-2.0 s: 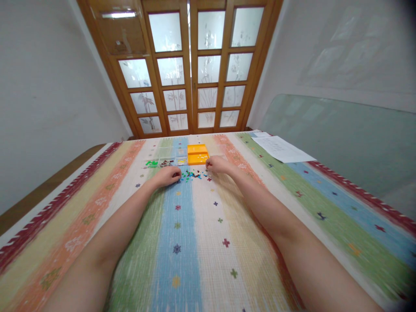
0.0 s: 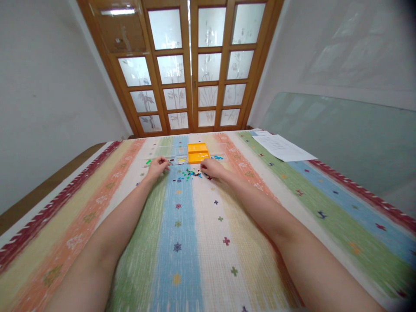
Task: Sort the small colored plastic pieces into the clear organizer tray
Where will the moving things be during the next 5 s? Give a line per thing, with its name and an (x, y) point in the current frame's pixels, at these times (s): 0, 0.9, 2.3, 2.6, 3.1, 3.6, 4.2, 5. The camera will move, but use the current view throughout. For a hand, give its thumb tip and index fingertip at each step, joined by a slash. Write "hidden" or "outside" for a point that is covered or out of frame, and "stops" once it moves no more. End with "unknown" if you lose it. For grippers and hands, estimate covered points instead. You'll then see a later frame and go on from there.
small green plastic piece: (168, 162) (154, 160) hidden hidden hidden hidden hidden hidden
small green plastic piece: hidden hidden hidden hidden hidden hidden (182, 171) (169, 162)
left hand: (169, 164)/(168, 164) (153, 160)/(152, 158) (171, 181)/(175, 182) (174, 176)/(175, 176) (165, 162)/(164, 161) (166, 161)/(166, 158) (182, 174)/(184, 173) (169, 164)/(170, 163)
right hand: (204, 170)/(203, 171) (203, 170)/(202, 171) (207, 155)/(205, 155) (206, 156)/(204, 156) (203, 163)/(200, 164) stops

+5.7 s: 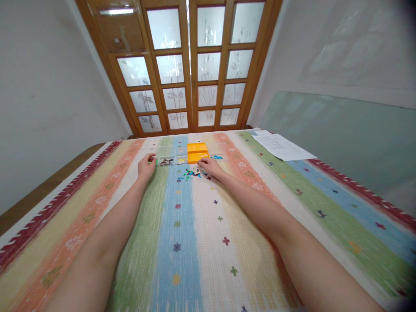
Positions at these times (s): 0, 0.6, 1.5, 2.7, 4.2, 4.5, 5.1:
small green plastic piece: hidden hidden (185, 174) (157, 160) hidden hidden hidden
small blue plastic piece: hidden hidden hidden hidden (185, 179) (187, 175) (214, 154)
left hand: (156, 160)/(156, 155) (181, 170)/(185, 170) (185, 175)/(185, 176) (158, 162)/(158, 162) (177, 171)/(178, 172) (179, 174)/(181, 174) (181, 178)/(181, 179)
right hand: (200, 164)/(199, 166) (200, 164)/(198, 166) (200, 164)/(198, 166) (200, 164)/(198, 166) (187, 182)/(185, 182) (188, 178)/(187, 178) (215, 154)/(213, 155)

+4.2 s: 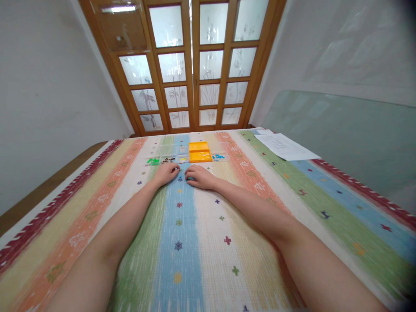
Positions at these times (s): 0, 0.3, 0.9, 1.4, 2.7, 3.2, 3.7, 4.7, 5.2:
small blue plastic piece: (187, 179) (189, 174) (216, 153) hidden hidden hidden hidden hidden hidden
small blue plastic piece: hidden hidden hidden hidden (200, 159) (211, 153) (214, 154) hidden hidden
left hand: (179, 170)/(180, 171) (181, 173)/(182, 173) (183, 177)/(183, 178) (186, 173)/(183, 176) (182, 172)/(179, 174) (181, 172)/(180, 174) (185, 174)/(187, 172) (193, 181)/(200, 175) (191, 178)/(194, 179)
right hand: (189, 181)/(187, 181) (189, 177)/(188, 177) (217, 153)/(215, 154) (206, 158)/(205, 160) (202, 162)/(199, 160) (213, 156)/(210, 153) (217, 155)/(213, 154) (216, 170)/(213, 170) (210, 164)/(208, 166)

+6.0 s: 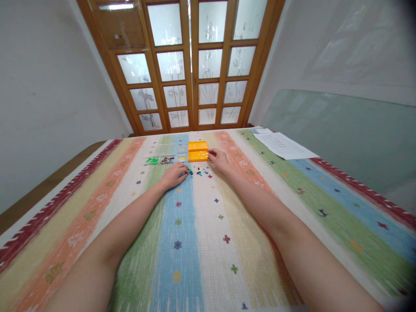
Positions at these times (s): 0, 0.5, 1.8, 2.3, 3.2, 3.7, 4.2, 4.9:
small green plastic piece: hidden (183, 170) (167, 160) (146, 159) hidden hidden hidden hidden
small green plastic piece: hidden hidden hidden hidden hidden hidden (181, 169) (154, 159)
left hand: (187, 175)/(189, 176) (183, 175)/(186, 172) (167, 162)/(167, 160) (147, 158)/(146, 158) (181, 170)/(188, 167) (180, 171)/(185, 171) (179, 170)/(182, 171) (154, 159)/(155, 159)
right hand: (210, 155)/(207, 153) (212, 155)/(209, 154) (209, 158)/(205, 157) (209, 158)/(205, 158) stops

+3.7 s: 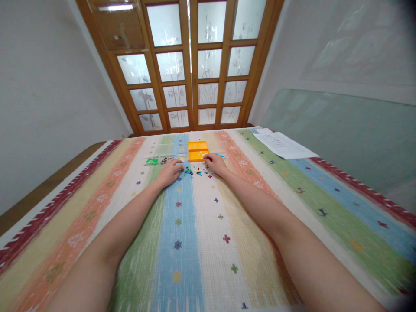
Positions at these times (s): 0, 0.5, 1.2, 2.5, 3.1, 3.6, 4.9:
small green plastic piece: hidden (181, 169) (154, 159) hidden hidden hidden hidden
small brown plastic piece: hidden hidden hidden hidden hidden (185, 171) (172, 161)
left hand: (179, 171)/(185, 171) (179, 170)/(182, 171) (154, 159)/(155, 159) (185, 171)/(184, 173) (184, 172)/(184, 173) (185, 172)/(184, 173) (172, 163)/(173, 164)
right hand: (207, 161)/(203, 160) (207, 161)/(203, 160) (207, 161)/(203, 160) (207, 161)/(203, 161) (206, 161)/(203, 161) (206, 161)/(202, 161) (195, 171)/(193, 172)

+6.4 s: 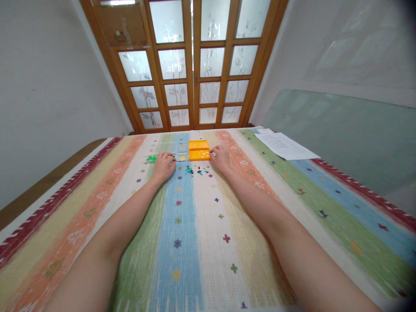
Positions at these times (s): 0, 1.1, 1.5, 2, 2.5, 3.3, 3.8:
small green plastic piece: hidden (184, 168) (163, 158) (146, 157) hidden hidden hidden
left hand: (175, 162)/(177, 163) (184, 171)/(184, 172) (164, 158)/(164, 159) (147, 157)/(146, 159) (162, 158)/(163, 158) (186, 173)/(188, 172) (184, 171)/(184, 171)
right hand: (211, 153)/(210, 154) (206, 158)/(204, 158) (205, 159)/(203, 160) (204, 160)/(203, 161) (202, 161)/(201, 163) (198, 165)/(195, 165) (196, 170)/(191, 170)

